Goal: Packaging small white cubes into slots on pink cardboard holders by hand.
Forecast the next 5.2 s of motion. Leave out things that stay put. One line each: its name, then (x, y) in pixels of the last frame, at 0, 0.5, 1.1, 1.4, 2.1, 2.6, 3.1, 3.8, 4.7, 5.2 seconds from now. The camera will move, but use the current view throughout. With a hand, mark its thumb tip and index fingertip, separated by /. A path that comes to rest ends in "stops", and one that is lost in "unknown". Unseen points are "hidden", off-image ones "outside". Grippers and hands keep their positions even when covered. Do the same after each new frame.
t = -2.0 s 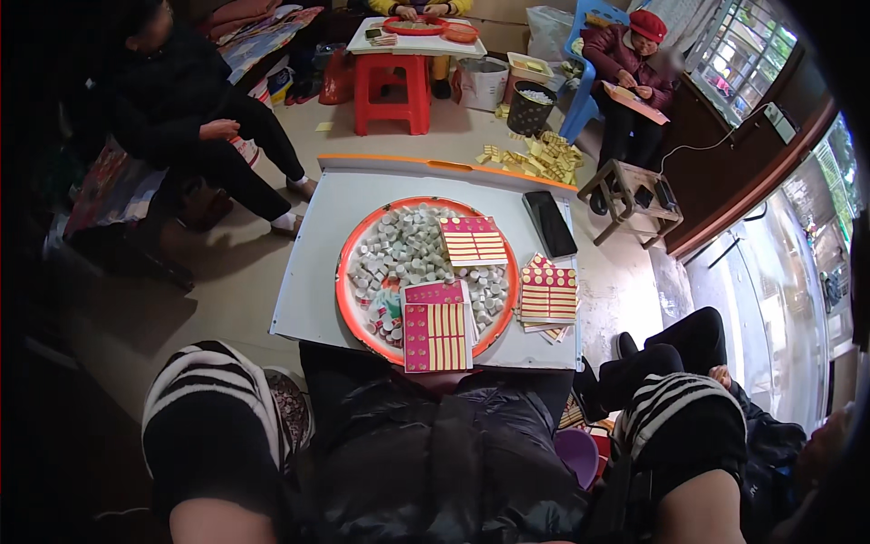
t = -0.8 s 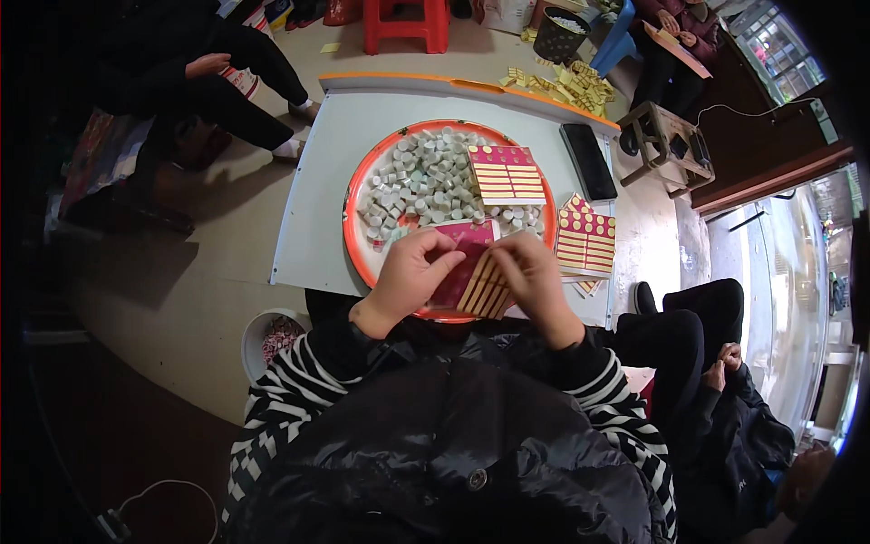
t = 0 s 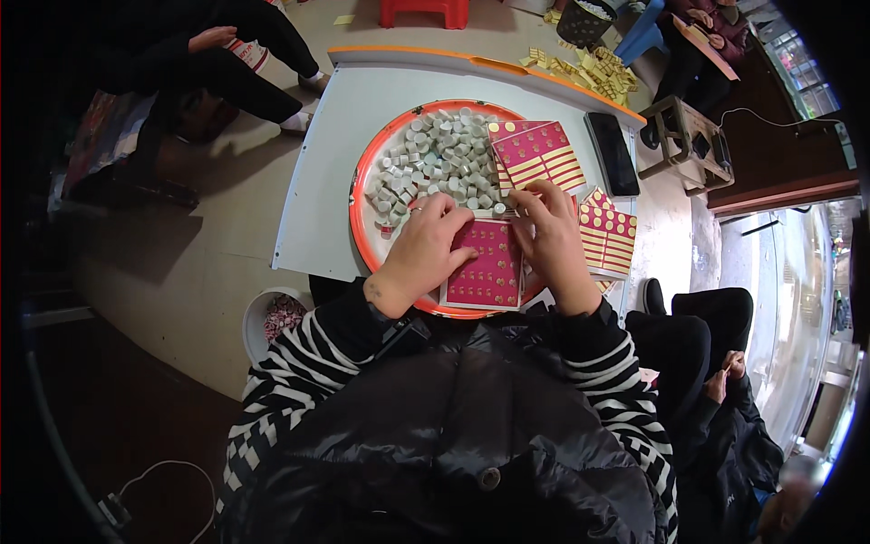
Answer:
full pink sticker sheet with gold print: (484, 264) (482, 268) (484, 274) (483, 275) (486, 274) (486, 279) (481, 306) (472, 293) (485, 269) (473, 272)
left hand: (471, 253)/(468, 216) (470, 251)/(470, 221) (473, 244)/(472, 215) (468, 239)/(468, 218) (468, 235)/(478, 214) (463, 228)/(471, 216) (473, 242)/(487, 226) (481, 255)/(484, 248) (460, 229)/(458, 228) (454, 229)/(451, 227)
right hand: (514, 224)/(517, 195) (502, 249)/(506, 222) (501, 243)/(505, 220) (505, 242)/(508, 218) (507, 235)/(504, 217) (510, 235)/(513, 226) (517, 242)/(512, 241) (514, 247)/(515, 229) (511, 230)/(514, 220) (479, 252)/(464, 225)

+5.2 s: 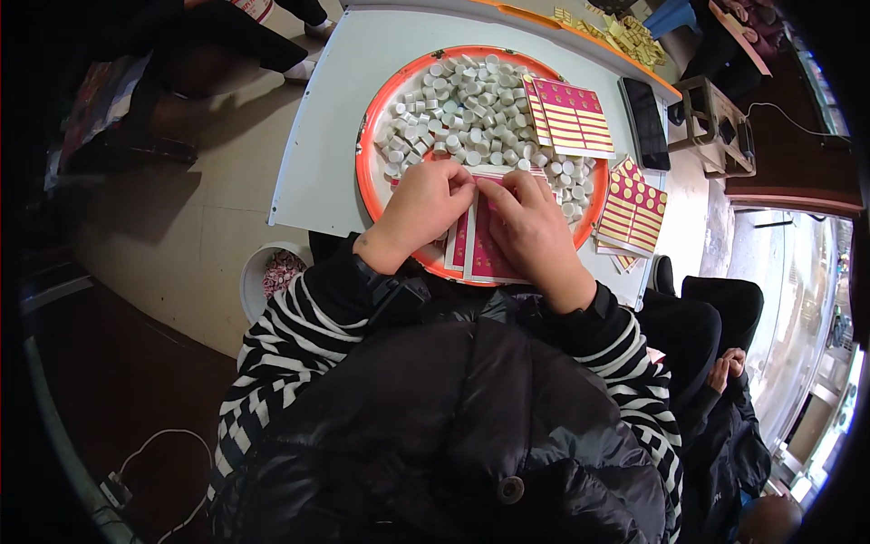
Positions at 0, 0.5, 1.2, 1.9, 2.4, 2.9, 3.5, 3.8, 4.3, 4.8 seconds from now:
small pink sticker strip: hidden (481, 187) (519, 187) (555, 171) (539, 163) (552, 164) (539, 133) (536, 131) (551, 127) (546, 138)
left hand: (472, 186)/(468, 183) (468, 180)/(464, 179) (471, 177)/(467, 175) (415, 193)/(412, 177) (363, 134)/(404, 126) (316, 140)/(389, 118) (553, 321)/(598, 311) (551, 311)/(588, 306) (533, 245)/(550, 196) (390, 117)/(427, 114)
right hand: (498, 213)/(484, 183) (491, 201)/(494, 187) (529, 174)/(527, 168) (584, 174)/(567, 173) (592, 176)/(545, 171) (601, 187)/(553, 176) (586, 144)/(536, 137) (582, 140)/(532, 135) (591, 146)/(548, 140) (581, 156)/(545, 153)

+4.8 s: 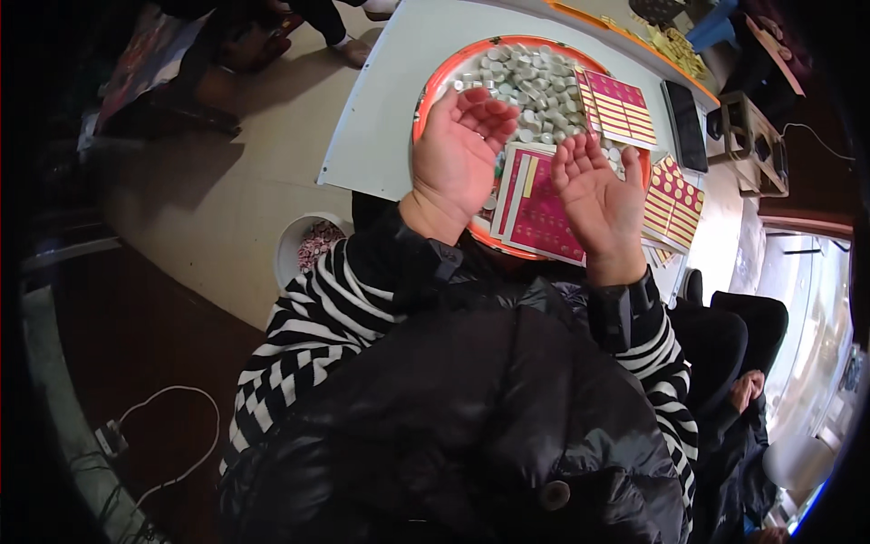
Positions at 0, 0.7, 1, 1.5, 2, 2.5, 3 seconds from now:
small pink sticker strip: (591, 125) (585, 143) (581, 146) (576, 155) (572, 156) (581, 163) (565, 187)
small white cylindrical piece: hidden hidden hidden hidden (458, 122) (472, 144) (540, 179)
left hand: (448, 89)/(483, 90) (469, 141)/(463, 145) (466, 166)/(460, 158) (431, 135)/(430, 130) (453, 147)/(457, 140) (476, 149)/(480, 141) (534, 190)/(545, 166)
right hand: (624, 146)/(590, 138) (614, 160)/(591, 153) (608, 163)/(592, 156) (602, 171)/(594, 162) (597, 172)/(593, 163) (586, 172)/(591, 165) (574, 188)/(601, 192)

